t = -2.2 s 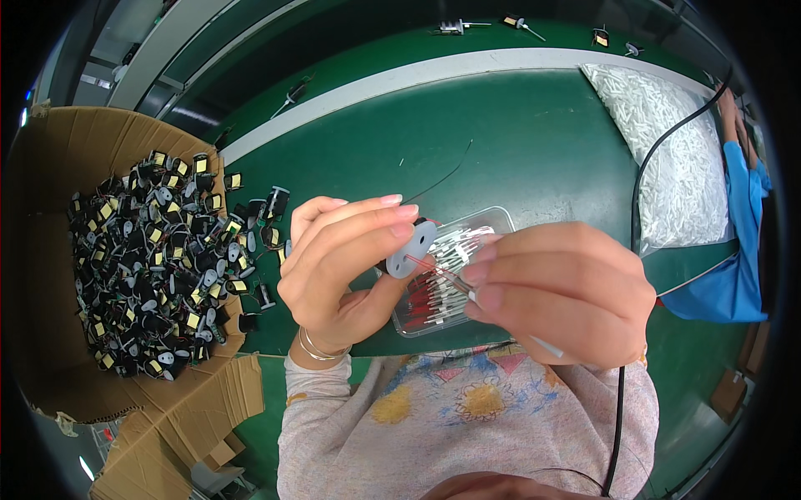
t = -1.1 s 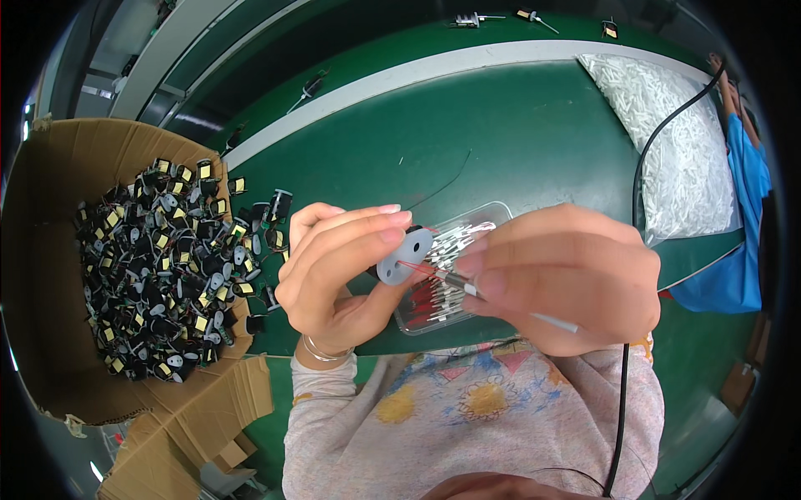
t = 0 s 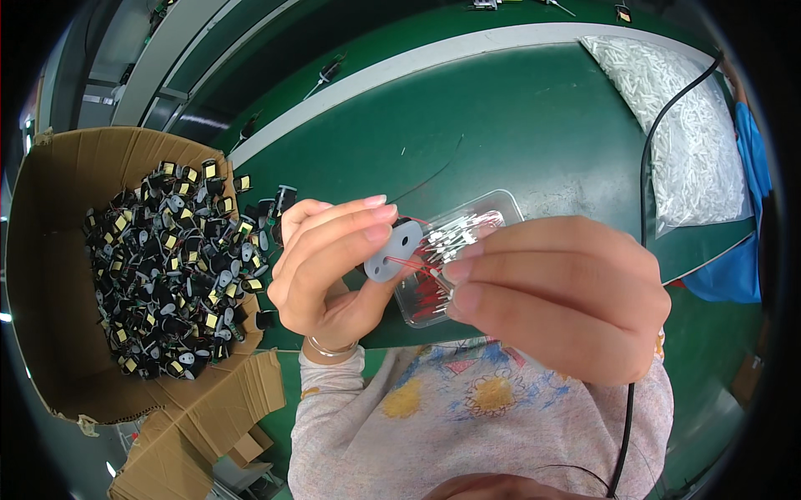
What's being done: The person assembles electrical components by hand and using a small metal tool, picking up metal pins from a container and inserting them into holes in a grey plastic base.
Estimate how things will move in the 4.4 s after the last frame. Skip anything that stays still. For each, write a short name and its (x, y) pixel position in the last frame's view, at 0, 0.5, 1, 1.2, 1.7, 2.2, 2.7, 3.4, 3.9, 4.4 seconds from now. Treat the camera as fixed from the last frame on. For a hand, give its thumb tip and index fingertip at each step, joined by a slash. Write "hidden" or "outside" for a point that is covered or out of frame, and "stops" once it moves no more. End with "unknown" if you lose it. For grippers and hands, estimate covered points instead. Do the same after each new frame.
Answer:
black component with grey plastic base: (393, 251) (395, 249) (394, 254) (383, 249) (427, 279) (427, 277) (400, 275) (413, 262) (416, 226) (418, 236)
metal pin with red wires: (444, 280) (443, 284) (442, 304) (522, 268) (473, 218) (476, 221) (450, 213) (564, 172) (498, 280) (485, 288)
left hand: (425, 251)/(380, 228) (419, 245)/(383, 228) (421, 252)/(379, 230) (418, 275)/(381, 222) (446, 333)/(442, 263) (444, 318)/(449, 260) (410, 305)/(407, 242) (435, 276)/(419, 223) (440, 242)/(407, 196) (439, 250)/(412, 207)
right hand: (478, 306)/(470, 280) (468, 303)/(468, 290) (467, 315)/(481, 319) (513, 265)/(530, 250) (463, 229)/(463, 207) (475, 231)/(469, 214) (451, 242)/(453, 215) (537, 178)/(562, 145) (492, 272)/(517, 271) (493, 274)/(513, 279)

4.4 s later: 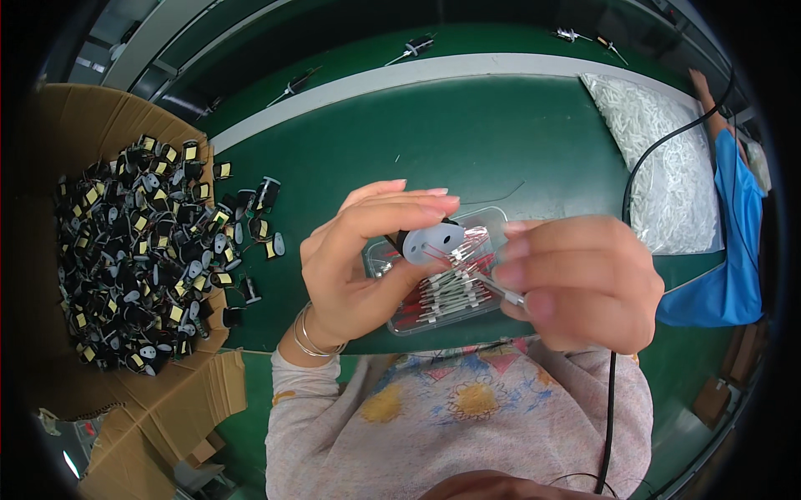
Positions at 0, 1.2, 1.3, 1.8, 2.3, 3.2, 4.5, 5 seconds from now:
black component with grey plastic base: (432, 242) (423, 254) (428, 249) (425, 252) (417, 257) (422, 263) (395, 192) (349, 75)
metal pin with red wires: (511, 296) (489, 312) (491, 307) (482, 309) (472, 299) (453, 261) (438, 175) (379, 60)
left hand: (447, 259)/(434, 213) (441, 261)/(422, 223) (441, 260)/(423, 223) (437, 262)/(422, 225) (439, 270)/(405, 226) (453, 288)/(404, 254) (403, 197)/(394, 179) (362, 77)/(358, 73)
right hand: (513, 283)/(544, 288) (491, 347)/(516, 312) (493, 342)/(514, 309) (496, 326)/(505, 310) (496, 323)/(510, 312) (487, 266)/(486, 258) (455, 184)/(453, 147) (506, 101)/(531, 25)

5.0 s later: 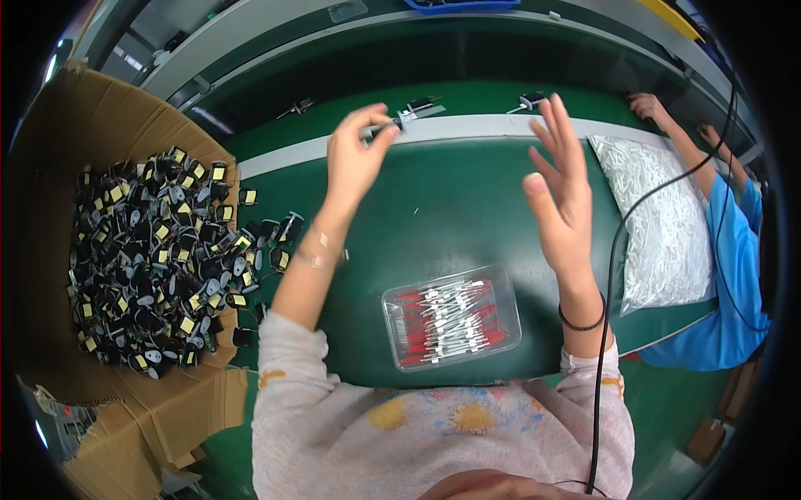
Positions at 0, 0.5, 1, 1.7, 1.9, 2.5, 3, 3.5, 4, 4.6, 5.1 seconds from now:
metal pin with red wires: (411, 116) (387, 96) stops
black component with grey plastic base: hidden hidden (319, 197) (377, 216) (367, 218) (369, 236) (374, 239) (412, 270) (448, 293) (437, 268) (438, 282)
metal pin with red wires: hidden hidden hidden hidden hidden hidden hidden (501, 220) (481, 239) (558, 257) (505, 313)
left hand: (394, 131)/(391, 126) (296, 181)/(278, 181) (328, 202)/(321, 193) (385, 231)/(385, 190) (375, 234)/(371, 189) (383, 262)/(377, 201) (392, 265)/(381, 214) (426, 307)/(423, 248) (454, 336)/(459, 282) (449, 300)/(443, 247) (451, 290)/(441, 250)
right hand: (520, 178)/(550, 106) (591, 187)/(589, 178) (494, 285)/(490, 276) (481, 314)/(470, 305) (478, 307)/(475, 296) (487, 308)/(480, 299) (477, 321)/(464, 308) (508, 214)/(492, 205) (473, 250)/(464, 234) (538, 266)/(568, 235) (489, 316)/(508, 300)

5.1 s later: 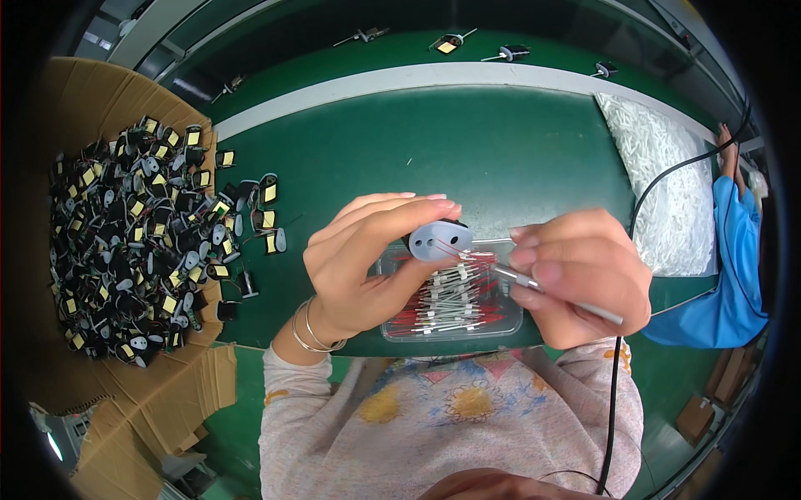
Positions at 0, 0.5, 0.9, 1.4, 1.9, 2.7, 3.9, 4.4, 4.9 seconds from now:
black component with grey plastic base: (439, 241) (436, 250) (435, 251) (433, 246) (429, 246) (428, 246) (427, 269) (399, 198) (321, 54)
metal pin with red wires: (526, 281) (520, 276) (497, 293) (485, 291) (473, 288) (472, 273) (447, 262) (441, 182) (340, 41)
left hand: (454, 250)/(443, 203) (450, 252)/(443, 209) (441, 249)/(442, 212) (432, 242)/(435, 208) (436, 246)/(432, 210) (437, 247)/(432, 209) (440, 281)/(420, 275) (415, 199)/(398, 186) (355, 66)/(349, 54)
right hand: (503, 283)/(533, 265) (506, 273)/(537, 260) (499, 291)/(526, 281) (492, 295)/(514, 285) (491, 312)/(507, 292) (493, 276)/(507, 262) (490, 292)/(473, 259) (452, 209)/(447, 141) (476, 238)/(472, 218)

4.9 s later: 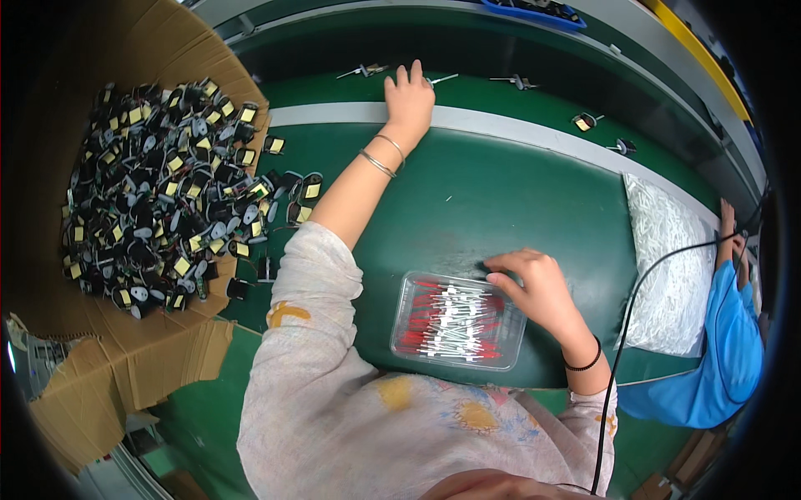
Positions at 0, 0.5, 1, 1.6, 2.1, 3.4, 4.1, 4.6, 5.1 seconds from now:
black component with grey plastic base: (423, 85) (564, 123) stops
metal pin with red wires: (442, 80) (580, 124) stops
black component with grey plastic base: (310, 187) (341, 178) (394, 164) (462, 284) (474, 281) (493, 273) stops
metal pin with red wires: hidden hidden hidden (511, 252) (525, 249) (572, 296) (547, 309) (534, 309) (539, 317)
clear plastic tray of pins: (458, 320) (477, 281) stops
left hand: (423, 95)/(421, 83) (337, 181)/(307, 173) (408, 171)/(409, 150) (454, 320)/(472, 277) (467, 319)/(481, 273) (489, 291)/(496, 254) (465, 269)/(491, 254) (469, 272)/(488, 251) unknown
right hand: (495, 279)/(496, 261) (500, 246)/(501, 237) (480, 298)/(477, 289) (529, 258)/(530, 246) (521, 252)/(534, 229) (554, 309)/(584, 297) (532, 314)/(555, 310) (519, 315)/(539, 316) (514, 329)/(544, 325)

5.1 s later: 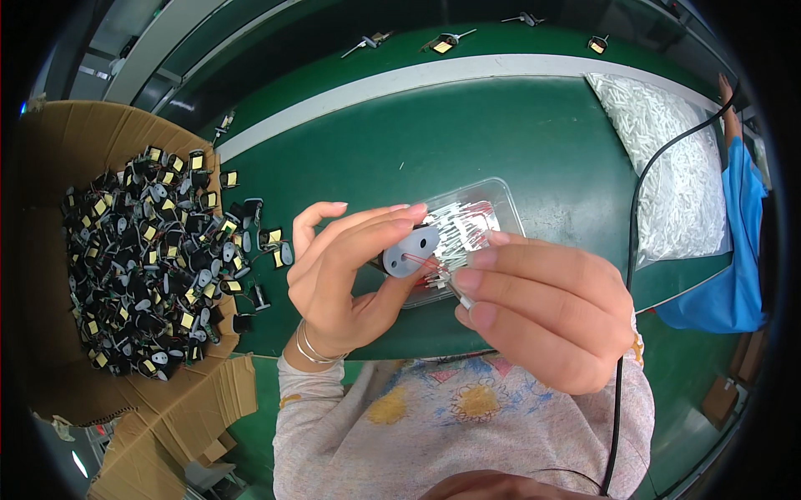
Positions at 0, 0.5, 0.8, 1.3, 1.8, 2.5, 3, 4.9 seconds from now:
black component with grey plastic base: (417, 249) (420, 252) (415, 243) (398, 257) (391, 225) (343, 106) (323, 57) (323, 57)
metal pin with red wires: (463, 299) (448, 250) (438, 241) (430, 253) (433, 213) (368, 103) (338, 59) (338, 59)
black component with grey plastic base: (270, 237) (270, 237) (270, 237) (270, 237) (270, 237) (270, 237) (270, 237) (360, 218)
right hand: (465, 306)/(489, 300) (469, 253)/(467, 240) (475, 249)/(462, 230) (470, 258)/(450, 243) (447, 231)/(433, 193) (529, 159)/(535, 122) (487, 183)/(463, 156) (481, 229)/(468, 223)

